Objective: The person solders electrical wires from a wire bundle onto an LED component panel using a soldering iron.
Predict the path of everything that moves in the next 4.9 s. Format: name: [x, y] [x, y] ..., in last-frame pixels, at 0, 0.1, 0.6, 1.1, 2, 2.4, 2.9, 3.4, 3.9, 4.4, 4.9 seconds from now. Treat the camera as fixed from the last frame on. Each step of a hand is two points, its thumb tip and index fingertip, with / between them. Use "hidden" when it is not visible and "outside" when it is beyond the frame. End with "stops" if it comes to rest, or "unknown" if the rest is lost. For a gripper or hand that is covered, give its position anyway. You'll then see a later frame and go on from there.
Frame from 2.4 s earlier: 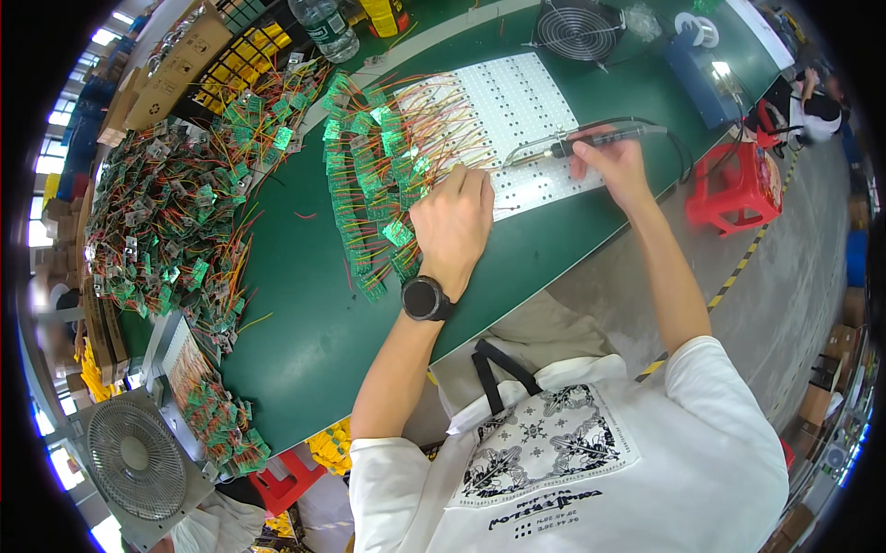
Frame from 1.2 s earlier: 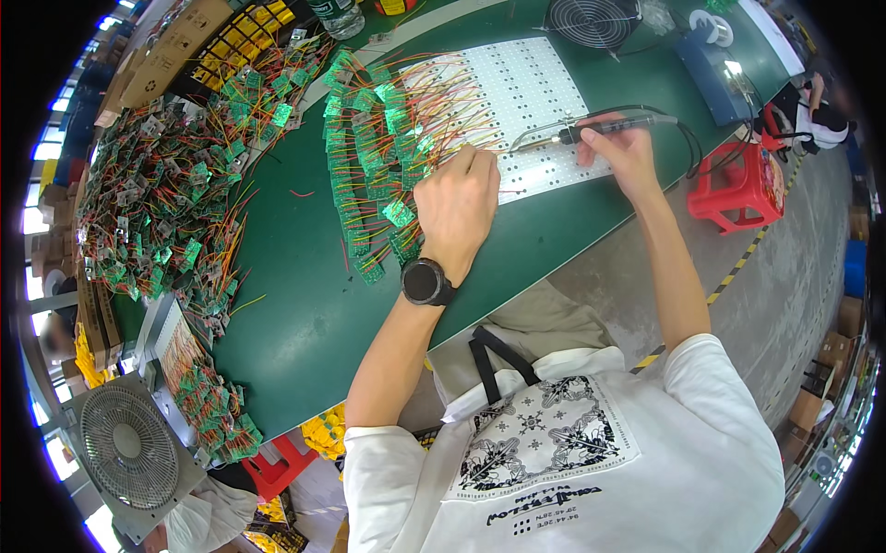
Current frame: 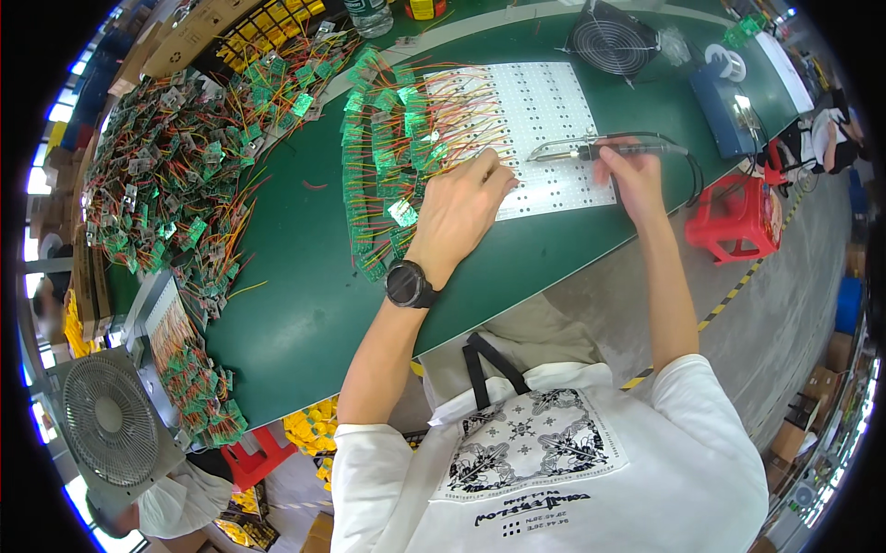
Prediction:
small green circuit board with wires: hidden hidden hidden hidden hidden hidden hidden hidden hidden [235, 285] [283, 337]
left hand: [510, 184]/[502, 182] [509, 185]/[503, 181] [505, 180]/[501, 175] [506, 181]/[502, 177] [506, 181]/[500, 176] [505, 183]/[497, 178] [505, 183]/[499, 178] [498, 182]/[493, 176] [277, 247]/[270, 254] [233, 284]/[216, 276] [287, 335]/[274, 327]

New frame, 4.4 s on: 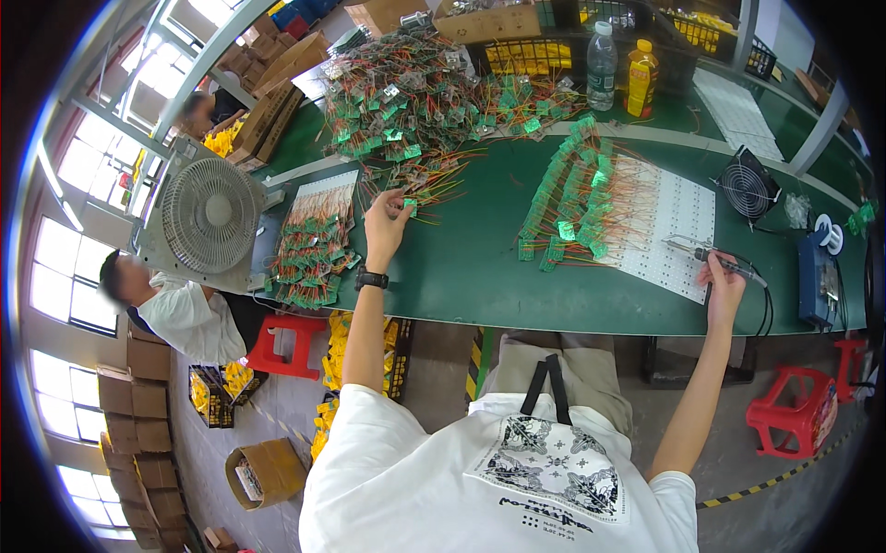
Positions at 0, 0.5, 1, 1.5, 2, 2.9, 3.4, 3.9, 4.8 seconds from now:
soldering iron: [713, 257] [716, 258] [716, 260] [717, 261] [717, 262] [719, 270] [708, 275] [708, 275] [718, 271]
small green circuit board with wires: [410, 207] [421, 263] [441, 286] [546, 269] [551, 266] [560, 262] stops
left hand: [410, 206]/[401, 192] [426, 262]/[420, 252] [437, 261]/[438, 261] [540, 234]/[546, 231] [625, 260]/[632, 253] stops
right hand: [711, 256]/[710, 251] [715, 257]/[714, 252] [716, 260]/[715, 253] [716, 260]/[716, 252] [717, 260]/[717, 254] [718, 270]/[719, 262] [707, 275]/[708, 266] [706, 276]/[707, 266] [721, 269]/[717, 262]

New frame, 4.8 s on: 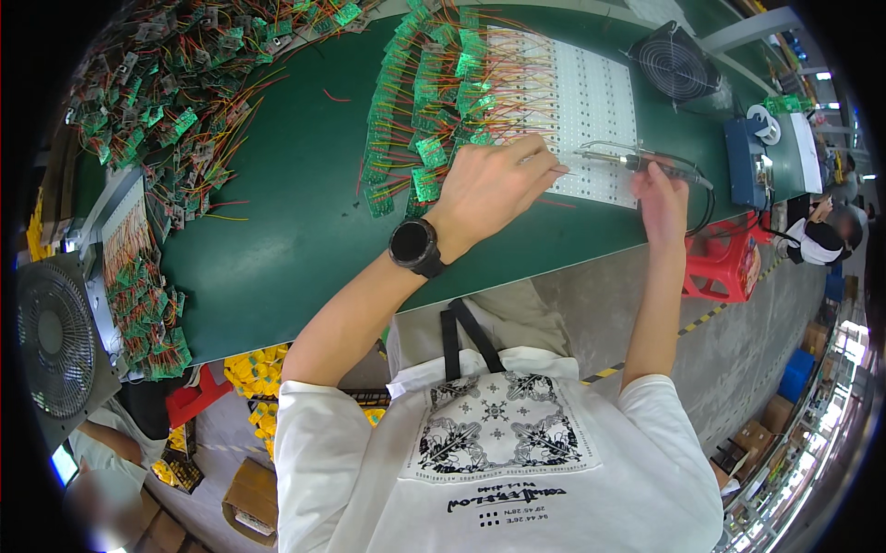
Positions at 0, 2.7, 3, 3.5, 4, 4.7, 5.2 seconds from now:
small green circuit board with wires: hidden hidden hidden [205, 208] [208, 236] [275, 264] hidden
left hand: [552, 173]/[545, 164] [534, 180]/[533, 171] [544, 181]/[554, 149] [213, 198]/[201, 199] [217, 221]/[210, 221] [266, 243]/[260, 231] [511, 220]/[510, 217]

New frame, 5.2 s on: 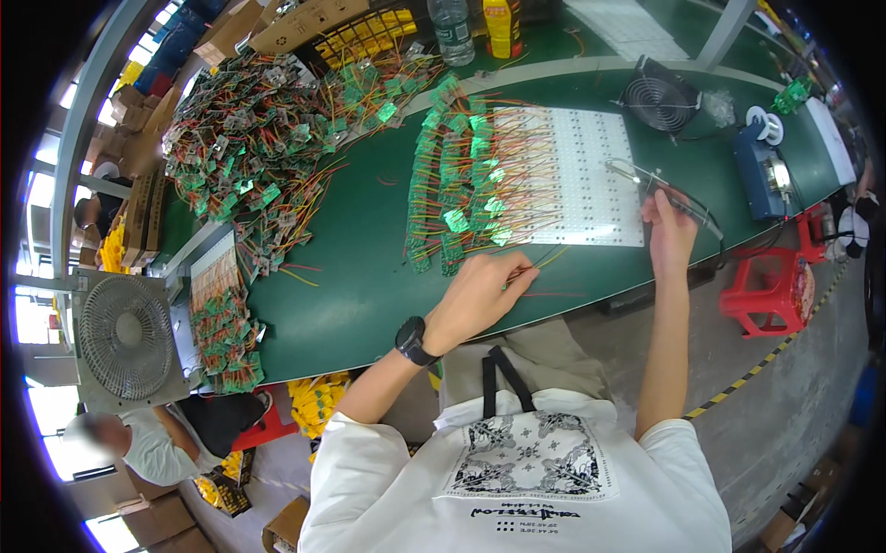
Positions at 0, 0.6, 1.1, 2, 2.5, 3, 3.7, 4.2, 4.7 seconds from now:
soldering iron: [664, 194] [672, 196] [664, 199] [648, 225] [643, 225] [648, 226] [655, 219] [651, 225] [641, 225]
left hand: [524, 270]/[525, 269] [555, 245]/[551, 243] [543, 241]/[545, 233] [545, 247]/[543, 240] [545, 246]/[544, 238] [545, 246]/[542, 241] [564, 266]/[551, 260] [540, 255]/[550, 236] [535, 256]/[543, 237]
right hand: [660, 193]/[658, 185] [667, 195]/[667, 184] [660, 198]/[658, 190] [646, 223]/[643, 215] [642, 228]/[640, 215] [645, 228]/[642, 216] [658, 219]/[652, 208] [650, 226]/[648, 213] [643, 226]/[641, 214]

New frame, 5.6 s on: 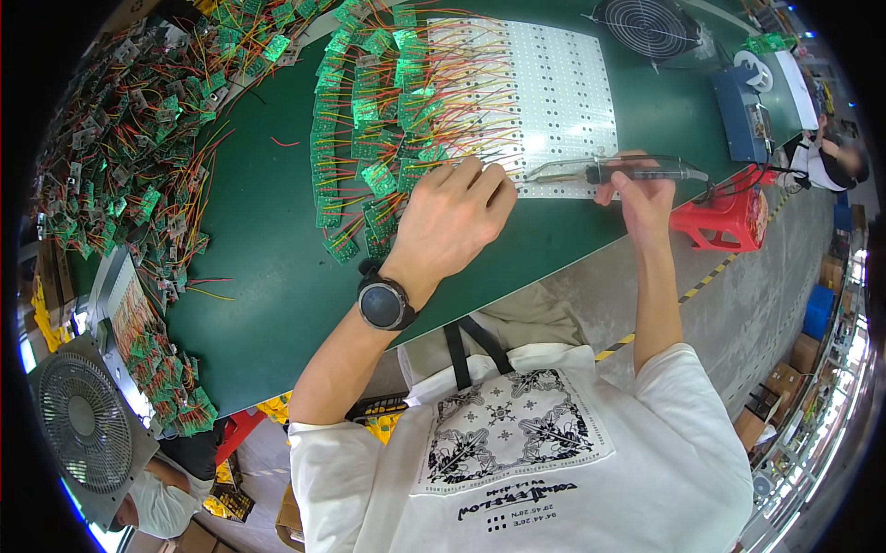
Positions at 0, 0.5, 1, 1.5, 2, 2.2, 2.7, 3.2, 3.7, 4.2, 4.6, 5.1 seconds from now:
soldering iron: [615, 173] [614, 171] [620, 134] [645, 111] [633, 112] [633, 107] [635, 109] [641, 112] [640, 116] [638, 115] [636, 118] [634, 130]
small green circuit board with wires: hidden hidden hidden hidden [169, 276] [181, 263] [195, 285] [346, 331] [249, 286] hidden hidden hidden
small gray-faced circuit board with wires: hidden hidden hidden hidden hidden hidden hidden [294, 258] [297, 235] stops
left hand: [487, 207]/[498, 186] [487, 207]/[496, 188] [491, 198]/[495, 187] [495, 189]/[490, 160] [174, 274]/[165, 277] [189, 261]/[171, 261] [195, 282]/[180, 280] [343, 310]/[343, 306] [228, 241]/[246, 229] [490, 227]/[493, 217] [504, 202]/[509, 192] [493, 209]/[495, 199]
right hand: [614, 175]/[612, 159] [616, 173]/[611, 157] [622, 136]/[614, 127] [641, 109]/[635, 101] [630, 110]/[624, 104] [632, 107]/[626, 99] [632, 106]/[626, 97] [634, 109]/[628, 102] [635, 114]/[629, 106] [636, 117]/[629, 110] [635, 119]/[629, 112] [632, 132]/[632, 119]

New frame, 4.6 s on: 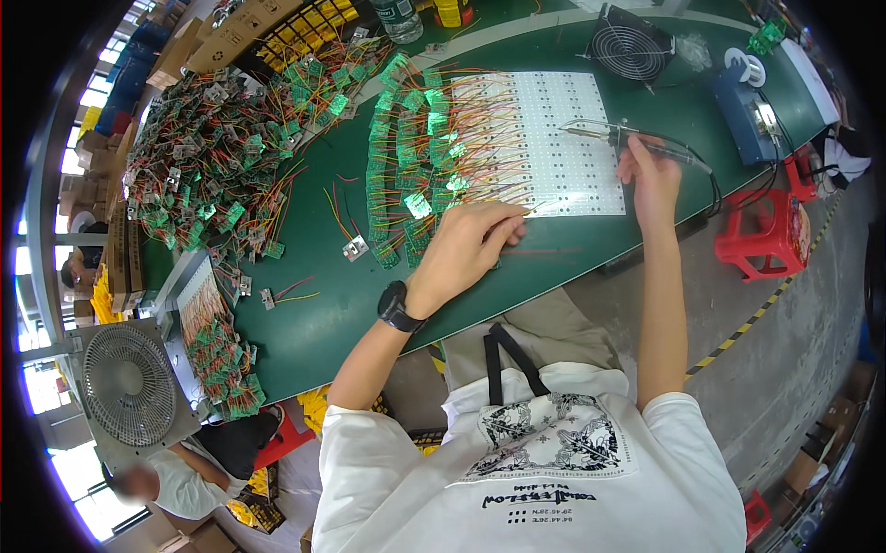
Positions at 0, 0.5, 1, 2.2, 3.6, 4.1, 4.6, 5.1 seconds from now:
soldering iron: [634, 140] [632, 151] [619, 192] hidden [622, 190] [617, 197] [620, 192] [622, 186]
right hand: [631, 141]/[628, 136] [630, 153]/[629, 142] [618, 193]/[616, 180] unknown

